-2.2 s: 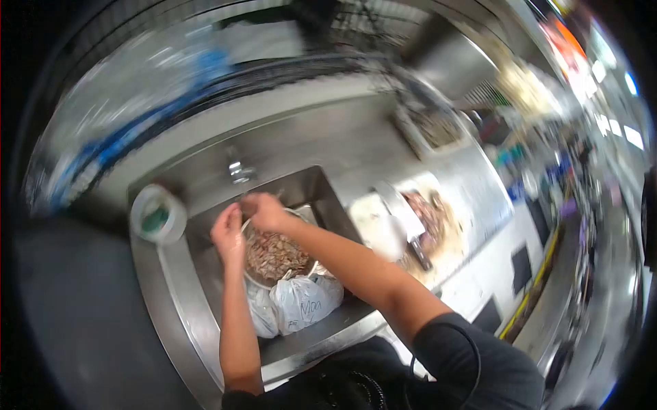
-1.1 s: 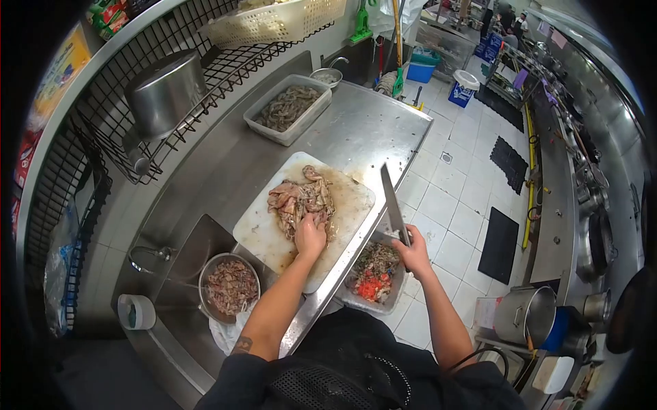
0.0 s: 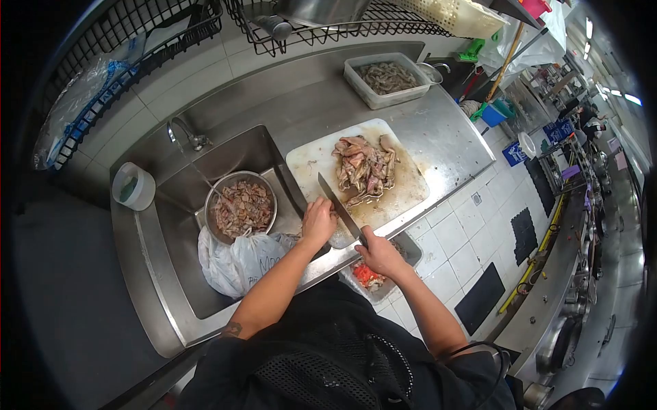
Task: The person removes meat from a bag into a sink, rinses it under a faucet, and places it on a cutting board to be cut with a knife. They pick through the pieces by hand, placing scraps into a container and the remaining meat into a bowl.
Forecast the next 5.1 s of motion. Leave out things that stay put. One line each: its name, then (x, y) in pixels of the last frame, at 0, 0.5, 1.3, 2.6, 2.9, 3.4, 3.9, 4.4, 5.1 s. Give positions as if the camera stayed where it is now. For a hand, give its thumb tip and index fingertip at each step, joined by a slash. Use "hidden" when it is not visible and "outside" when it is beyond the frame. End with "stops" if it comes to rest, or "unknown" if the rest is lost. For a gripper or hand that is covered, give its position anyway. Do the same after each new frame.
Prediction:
cleaver with wooden handle: (342, 209) (341, 173) (384, 164) stops
long piece of raw meat: (334, 212) (336, 209) (366, 223) (349, 203) (357, 211) (364, 210) (340, 204) (394, 215) (417, 223)
left hand: (331, 214)/(332, 208) (325, 216)/(327, 206) (363, 220)/(364, 215) (345, 210)/(346, 197) (353, 210)/(356, 201) (359, 204)/(359, 196) (344, 194)/(345, 187) (394, 215)/(395, 208) (417, 216)/(419, 213)
right hand: (359, 247)/(365, 236) (354, 211)/(357, 199) (366, 227)/(366, 213) (350, 206)/(352, 200) (358, 208)/(359, 204) (369, 211)/(370, 206) (366, 211)/(363, 201) (396, 219)/(398, 215) (438, 243)/(441, 239)

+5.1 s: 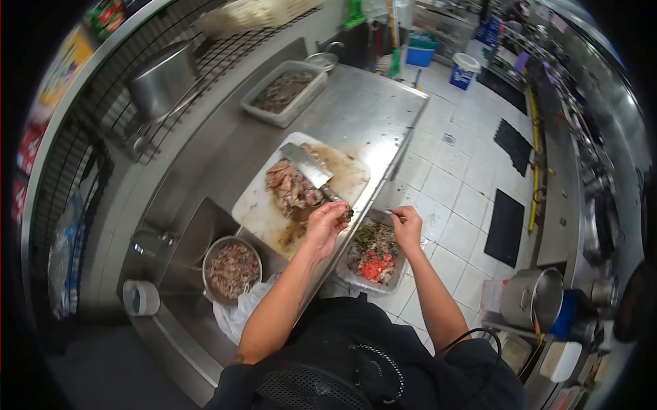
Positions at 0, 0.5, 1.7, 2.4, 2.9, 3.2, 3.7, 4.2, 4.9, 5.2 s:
long piece of raw meat: (346, 214) (199, 276) hidden hidden hidden hidden hidden hidden hidden hidden
small piece of raw meat: hidden (321, 225) hidden (315, 223) (321, 214) (358, 200) (389, 204) (393, 210) (391, 213) (385, 207)
left hand: (341, 208)/(344, 203) (200, 269)/(201, 269) (163, 280)/(170, 278) (294, 232)/(296, 221) (315, 220)/(315, 215) (359, 204)/(361, 199) (399, 206)/(399, 204) (403, 211)/(402, 210) (401, 213)/(401, 212) (391, 207)/(390, 205)
right hand: (396, 215)/(396, 210) (377, 233)/(384, 225) (179, 265)/(181, 263) (308, 232)/(308, 226) (324, 213)/(326, 207) (365, 206)/(365, 202) (404, 211)/(406, 207) (405, 215)/(410, 211) (402, 217)/(406, 215) (401, 215)/(406, 214)

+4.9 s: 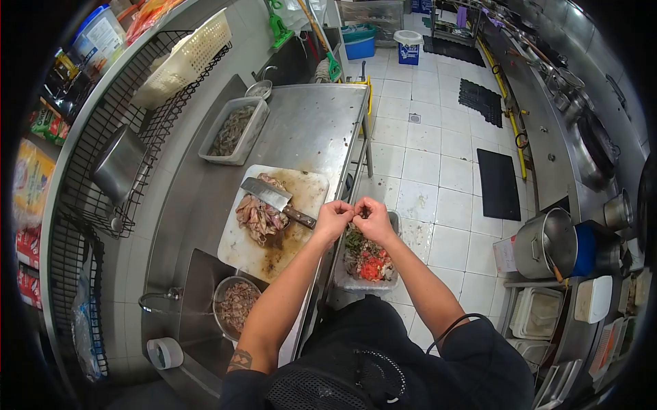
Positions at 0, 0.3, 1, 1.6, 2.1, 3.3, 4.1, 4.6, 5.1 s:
cleaver with wooden handle: (275, 199) (275, 199) (275, 199) (285, 187) (329, 206) (257, 246) (259, 226) stops
small piece of raw meat: (356, 212) (345, 209) (214, 300) hidden hidden hidden hidden hidden hidden
pinkish piece of raw meat: hidden hidden hidden (235, 206) (240, 221) (261, 271) (291, 245) (261, 263) (267, 257)
left hand: (354, 211)/(354, 210) (341, 209)/(340, 207) (214, 297)/(214, 293) (231, 214)/(232, 206) (239, 223)/(237, 221) (259, 275)/(257, 270) (291, 244)/(293, 244) (258, 258)/(257, 254) (270, 260)/(266, 253)
right hand: (354, 215)/(357, 212) (351, 214)/(355, 212) (314, 218)/(316, 211) (282, 216)/(284, 206) (324, 231)/(327, 228) (260, 267)/(262, 261) (318, 225)/(319, 216) (339, 231)/(340, 225) (271, 257)/(262, 249)

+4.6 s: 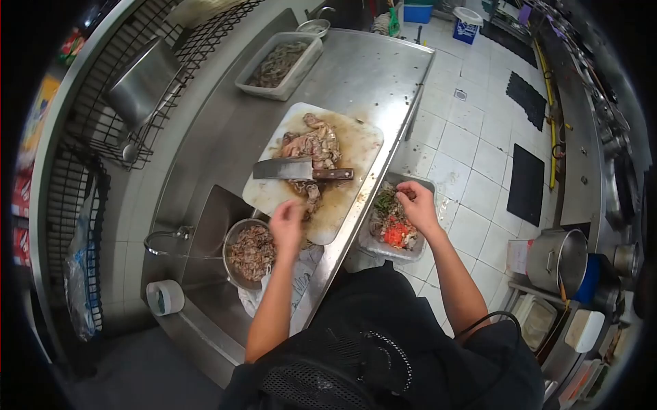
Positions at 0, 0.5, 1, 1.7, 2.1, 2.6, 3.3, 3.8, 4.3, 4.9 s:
pinkish piece of raw meat: (302, 213) (307, 206) (309, 208) (332, 178) (368, 168) (408, 165) (434, 172) (433, 172) (418, 169) (425, 168)
left hand: (300, 207)/(298, 203) (310, 210)/(306, 202) (302, 213)/(300, 210) (244, 235)/(236, 225) (334, 188)/(334, 168) (404, 166)/(404, 162) (407, 168)/(407, 167) (430, 173)/(431, 164) (417, 170)/(414, 158) (421, 169)/(419, 161)
right hand: (398, 194)/(398, 188) (312, 207)/(303, 198) (322, 208)/(320, 203) (334, 174)/(334, 164) (374, 172)/(381, 165) (427, 166)/(426, 161) (431, 173)/(432, 168) (433, 176)/(438, 168) (428, 173)/(426, 170) (432, 173)/(431, 167)

